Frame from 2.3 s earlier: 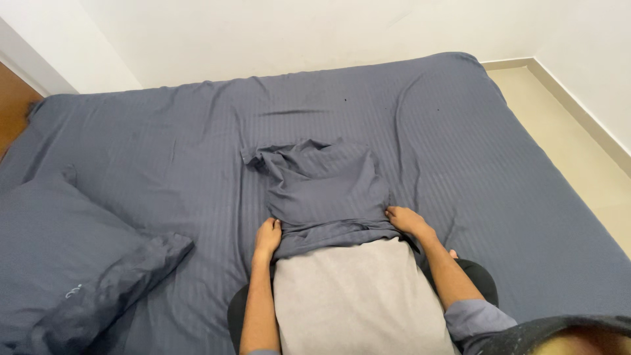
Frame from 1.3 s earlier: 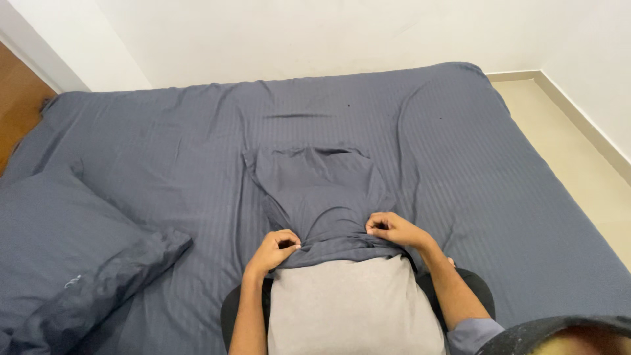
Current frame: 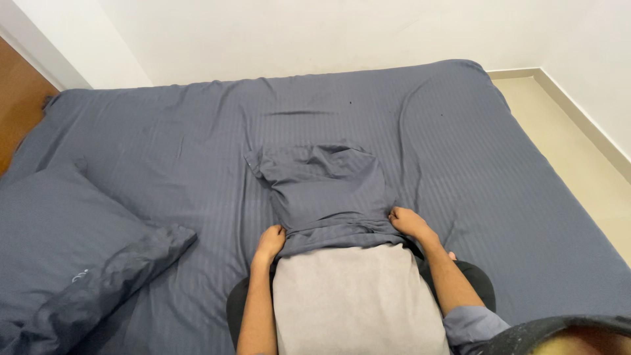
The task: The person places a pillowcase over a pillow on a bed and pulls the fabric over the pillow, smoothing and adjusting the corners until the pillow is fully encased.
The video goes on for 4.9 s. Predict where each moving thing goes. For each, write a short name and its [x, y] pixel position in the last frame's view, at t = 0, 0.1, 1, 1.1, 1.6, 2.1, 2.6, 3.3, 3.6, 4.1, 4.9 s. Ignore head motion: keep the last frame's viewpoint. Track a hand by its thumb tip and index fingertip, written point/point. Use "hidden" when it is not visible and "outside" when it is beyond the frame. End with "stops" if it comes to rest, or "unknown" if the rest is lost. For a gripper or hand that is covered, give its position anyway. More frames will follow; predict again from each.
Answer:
blue-grey striped pillowcase: [328, 199] [327, 199] [327, 199] [324, 199] [322, 198] [325, 198] [320, 198] [322, 201] [327, 202] [327, 205] [327, 183]
light beige pillow: [353, 298] [352, 299] [352, 301] [351, 298] [349, 292] [352, 293] [349, 293] [351, 296] [352, 296] [354, 301] [343, 277]
left hand: [283, 229]/[284, 230] [283, 232]/[283, 232] [302, 234]/[300, 228] [302, 237]/[301, 235] [308, 238]/[304, 241] [310, 234]/[306, 224] [308, 236]/[305, 234] [304, 233]/[299, 235] [282, 217]/[277, 219] [282, 235]/[279, 241] [279, 197]/[277, 197]
right hand: [389, 214]/[393, 215] [389, 213]/[393, 214] [366, 225]/[365, 220] [366, 224]/[366, 224] [364, 232]/[367, 235] [361, 228]/[362, 229] [356, 219]/[357, 218] [367, 229]/[371, 230] [382, 211]/[389, 212] [397, 230]/[398, 233] [386, 195]/[384, 194]

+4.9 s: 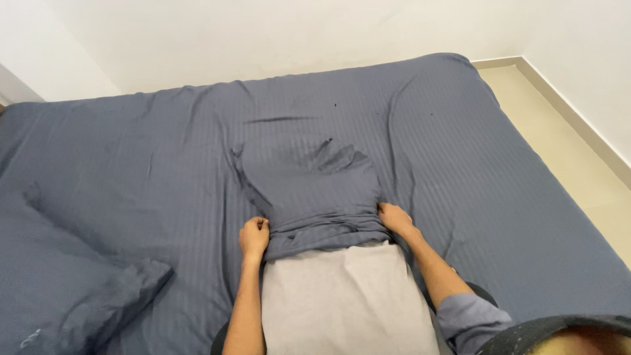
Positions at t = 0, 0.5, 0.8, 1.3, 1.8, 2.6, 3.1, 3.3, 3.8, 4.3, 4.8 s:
blue-grey striped pillowcase: [317, 199] [322, 205] [320, 203] [319, 208] [318, 209] [325, 211] [330, 210] [327, 201] [328, 205] stops
left hand: [267, 219]/[265, 218] [263, 226]/[264, 223] [274, 220]/[272, 210] [298, 243]/[294, 242] [305, 236]/[299, 236] [268, 216]/[264, 223] [268, 206]/[268, 205] [270, 210]/[267, 217] [266, 215]/[264, 224] [302, 233]/[297, 222] [302, 242]/[297, 237]
right hand: [380, 208]/[379, 206] [388, 224]/[389, 223] [362, 216]/[362, 208] [351, 227]/[354, 221] [357, 218]/[365, 216] [390, 204]/[392, 209] [376, 155]/[379, 152] [381, 172]/[390, 168] [391, 239]/[389, 242] [374, 224]/[372, 220] [355, 232]/[356, 228]

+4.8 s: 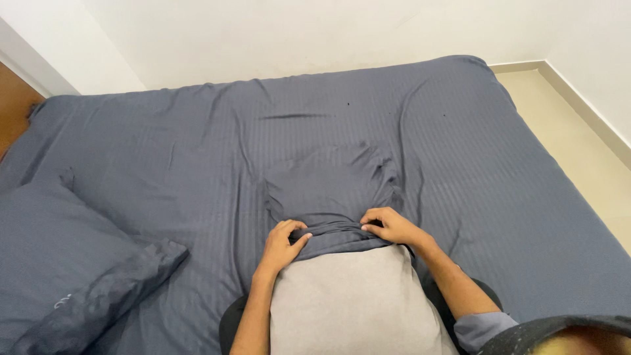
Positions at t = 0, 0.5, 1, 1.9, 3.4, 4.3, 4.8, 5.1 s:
blue-grey striped pillowcase: [332, 202] [335, 203] [331, 201] [330, 206] [334, 207] [341, 212] [334, 214] [335, 212]
light beige pillow: [351, 299] [352, 301] [350, 302] [349, 302] [353, 301] [363, 314] [355, 310] [353, 306]
left hand: [310, 235]/[305, 231] [281, 219]/[278, 224] [275, 231]/[273, 237] [306, 241]/[300, 225] [291, 232]/[285, 226] [285, 230]/[286, 237] [287, 234]/[284, 238] [299, 233]/[290, 228]
right hand: [362, 228]/[363, 225] [393, 216]/[395, 215] [394, 233]/[393, 235] [353, 239]/[353, 234] [393, 217]/[396, 212] [396, 232]/[394, 227] [375, 229]/[375, 221] [362, 233]/[364, 231]

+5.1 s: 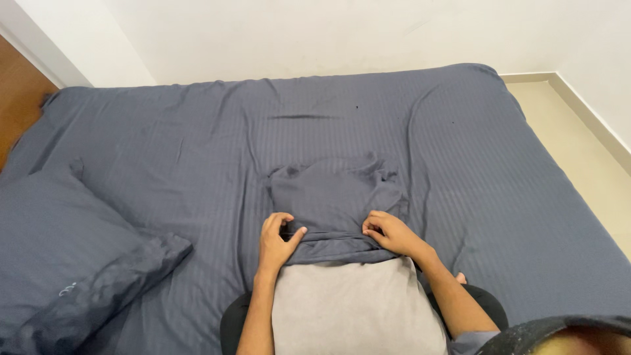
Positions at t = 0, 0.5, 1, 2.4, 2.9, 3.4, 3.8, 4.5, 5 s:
blue-grey striped pillowcase: [337, 211] [333, 212] [332, 212] [336, 214] [334, 223] stops
light beige pillow: [352, 306] [349, 307] [350, 307] [351, 311] [353, 320] [350, 313] stops
left hand: [300, 231]/[292, 226] [315, 244]/[312, 241] [313, 245]/[311, 242] [279, 232]/[278, 238] [300, 243]/[292, 233] [307, 246]/[304, 238] [307, 247]/[304, 246] [296, 240]/[291, 242] [278, 223]/[277, 231]
right hand: [363, 233]/[365, 231] [354, 231]/[356, 230] [357, 231]/[359, 229] [395, 234]/[394, 233] [367, 244]/[367, 238] [350, 249]/[348, 246] [337, 248]/[336, 240] [363, 246]/[363, 246] [394, 231]/[392, 225]

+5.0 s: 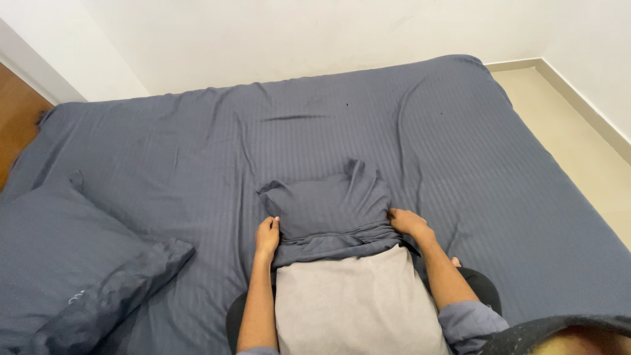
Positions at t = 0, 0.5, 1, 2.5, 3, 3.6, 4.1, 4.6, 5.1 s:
blue-grey striped pillowcase: [330, 215] [336, 225] [335, 198] [322, 179] [321, 180] [321, 178] [323, 181] stops
light beige pillow: [351, 302] [355, 318] [351, 294] [344, 261] [344, 263] [344, 261] [346, 264] stops
left hand: [278, 217]/[277, 226] [282, 244]/[279, 248] [283, 200]/[278, 194] [320, 216]/[320, 212] [319, 213]/[320, 208] [314, 207]/[314, 203] [303, 206]/[304, 203] [287, 208]/[286, 205] [278, 202]/[276, 203]
right hand: [392, 219]/[390, 214] [403, 244]/[401, 242] [392, 188]/[389, 180] [343, 203]/[344, 198] [343, 200]/[341, 196] [342, 195]/[344, 193] [344, 194]/[346, 193] stops

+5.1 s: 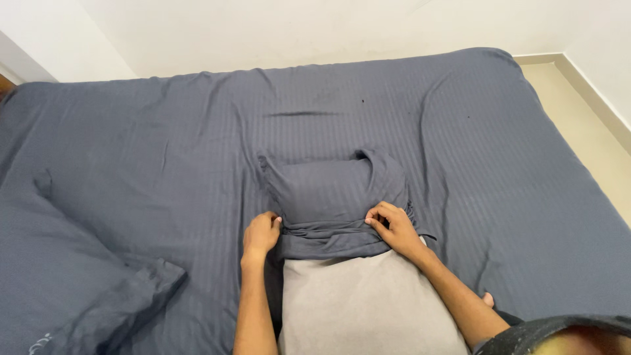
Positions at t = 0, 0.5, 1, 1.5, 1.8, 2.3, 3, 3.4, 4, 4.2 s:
left hand: [283, 221]/[280, 221] [281, 227]/[279, 226] [281, 233]/[282, 229] [280, 233]/[278, 222] [299, 228]/[299, 220] [319, 237]/[321, 232] [302, 221]/[299, 221] [289, 226]/[286, 224] [299, 248]/[306, 241] [299, 246]/[304, 242]
right hand: [365, 220]/[368, 219] [399, 200]/[404, 196] [401, 203]/[400, 203] [406, 217]/[403, 210] [383, 217]/[383, 212] [373, 223]/[374, 218] [359, 244]/[361, 241] [355, 231]/[360, 229] [357, 232]/[360, 230] [361, 231]/[365, 228]

